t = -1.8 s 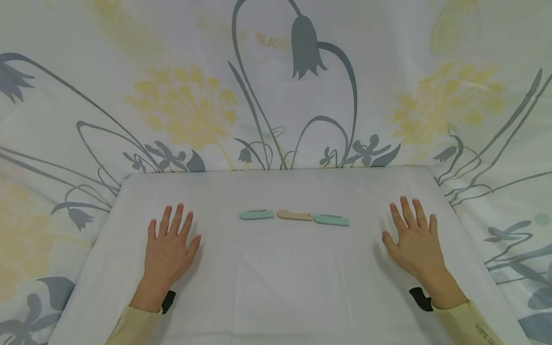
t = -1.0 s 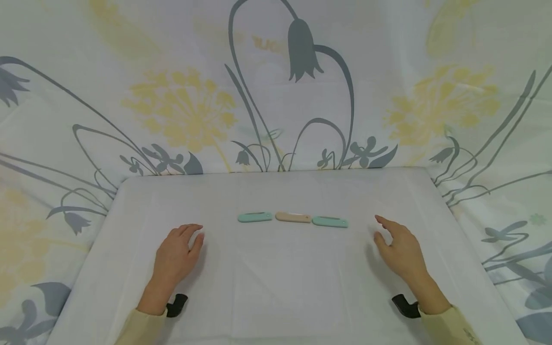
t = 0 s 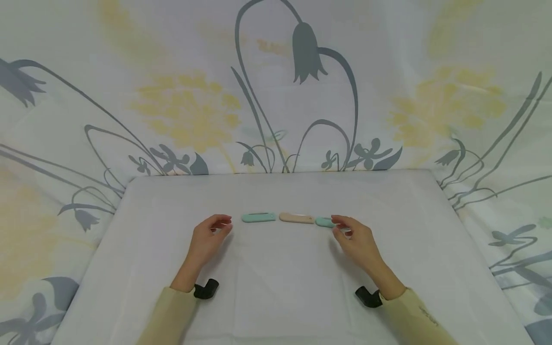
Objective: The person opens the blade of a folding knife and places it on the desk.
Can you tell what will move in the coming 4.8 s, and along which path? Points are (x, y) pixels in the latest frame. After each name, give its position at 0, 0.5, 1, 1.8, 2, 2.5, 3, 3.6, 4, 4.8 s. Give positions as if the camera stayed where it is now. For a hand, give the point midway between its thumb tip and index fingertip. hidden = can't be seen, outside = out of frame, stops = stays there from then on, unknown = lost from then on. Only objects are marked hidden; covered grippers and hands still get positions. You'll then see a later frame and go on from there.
mint green folding knife: (259, 218) (259, 218) (259, 218) (259, 218) (259, 217) (259, 219) (259, 221) (262, 220) (268, 224) (278, 232)
left hand: (233, 221) (240, 217) (246, 214) (248, 217) (248, 218) (248, 219) (249, 221) (252, 219) (260, 223) (274, 232)
right hand: (334, 222) (315, 217) (291, 214) (275, 216) (274, 216) (273, 218) (272, 218) (275, 218) (282, 222) (294, 232)

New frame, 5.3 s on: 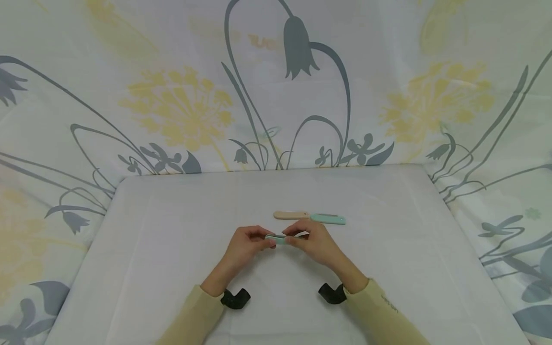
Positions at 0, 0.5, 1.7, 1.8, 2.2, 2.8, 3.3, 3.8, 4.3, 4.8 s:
mint green folding knife: (278, 240) (279, 241) (286, 247) (286, 246) (287, 248) (289, 256) (290, 257) (287, 254) (281, 251) (277, 250)
left hand: (278, 239) (282, 241) (283, 246) (283, 247) (282, 248) (280, 250) (281, 251) (278, 247) (271, 243) (267, 241)
right hand: (286, 236) (286, 239) (292, 234) (292, 234) (295, 231) (286, 229) (286, 233) (291, 228) (297, 222) (302, 222)

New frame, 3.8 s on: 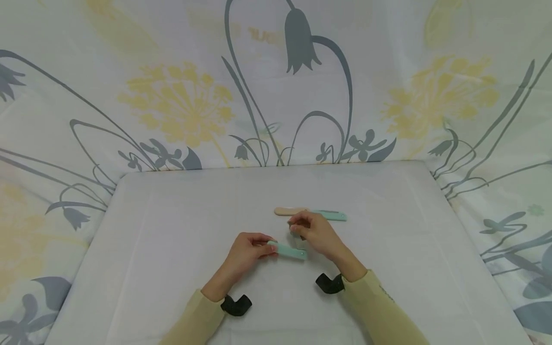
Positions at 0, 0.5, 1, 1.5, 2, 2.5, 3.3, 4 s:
mint green folding knife: (288, 251) (282, 248) (278, 246) (277, 243) (277, 236) (276, 231) (275, 234) (277, 238)
left hand: (278, 244) (272, 240) (268, 238) (266, 236) (266, 232) (264, 229) (263, 232) (261, 235)
right hand: (292, 225) (298, 219) (303, 219) (311, 220) (318, 217) (319, 220) (319, 226) (320, 234)

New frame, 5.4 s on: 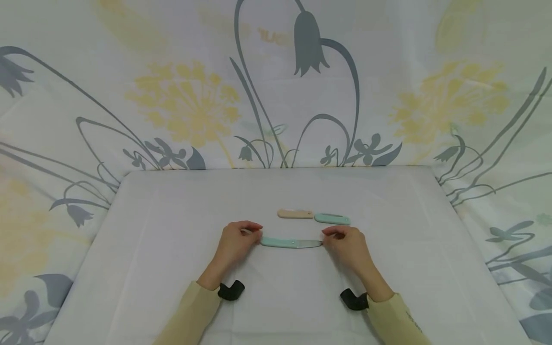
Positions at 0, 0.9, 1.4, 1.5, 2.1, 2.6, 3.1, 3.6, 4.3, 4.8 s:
peach folding knife: (296, 214) (295, 214) (294, 215) (294, 215) (295, 217) (292, 216) (291, 219) (290, 229) (291, 243) (289, 245)
left hand: (264, 231) (279, 208) (282, 213) (282, 213) (284, 213) (281, 213) (280, 216) (280, 225) (287, 240) (287, 243)
right hand: (327, 235) (312, 211) (308, 214) (308, 214) (309, 216) (308, 215) (308, 218) (308, 227) (297, 237) (294, 242)

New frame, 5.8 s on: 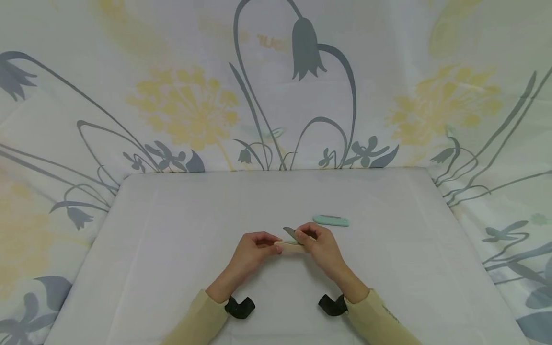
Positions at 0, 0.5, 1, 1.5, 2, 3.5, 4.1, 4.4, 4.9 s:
peach folding knife: (292, 247) (291, 248) (290, 250) (290, 250) (286, 248) (282, 239) (281, 235) (278, 231) (276, 234)
left hand: (284, 244) (284, 244) (284, 242) (281, 242) (275, 239) (271, 242) (270, 237) (266, 230) (265, 230)
right hand: (297, 233) (288, 230) (287, 230) (292, 226) (302, 222) (324, 221) (325, 221) (323, 226) (321, 230)

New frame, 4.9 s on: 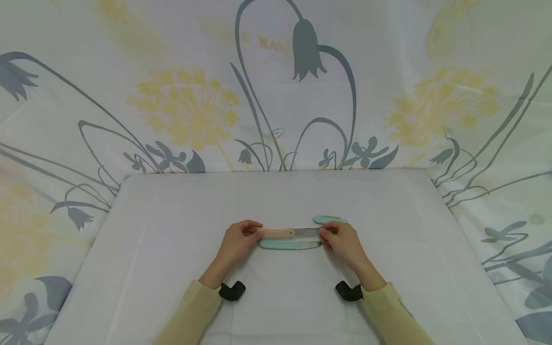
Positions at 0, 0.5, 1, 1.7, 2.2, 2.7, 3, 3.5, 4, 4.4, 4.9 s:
peach folding knife: (277, 234) (278, 235) (278, 235) (307, 234) stops
left hand: (265, 230) (266, 232) (265, 231) (264, 227) (274, 215) (302, 214) (315, 215) (318, 217) (318, 217) (315, 217) (311, 218)
right hand: (321, 230) (321, 233) (322, 233) (326, 228) (340, 221) (351, 218) (347, 220) (347, 221) (348, 221) (345, 219) (339, 221)

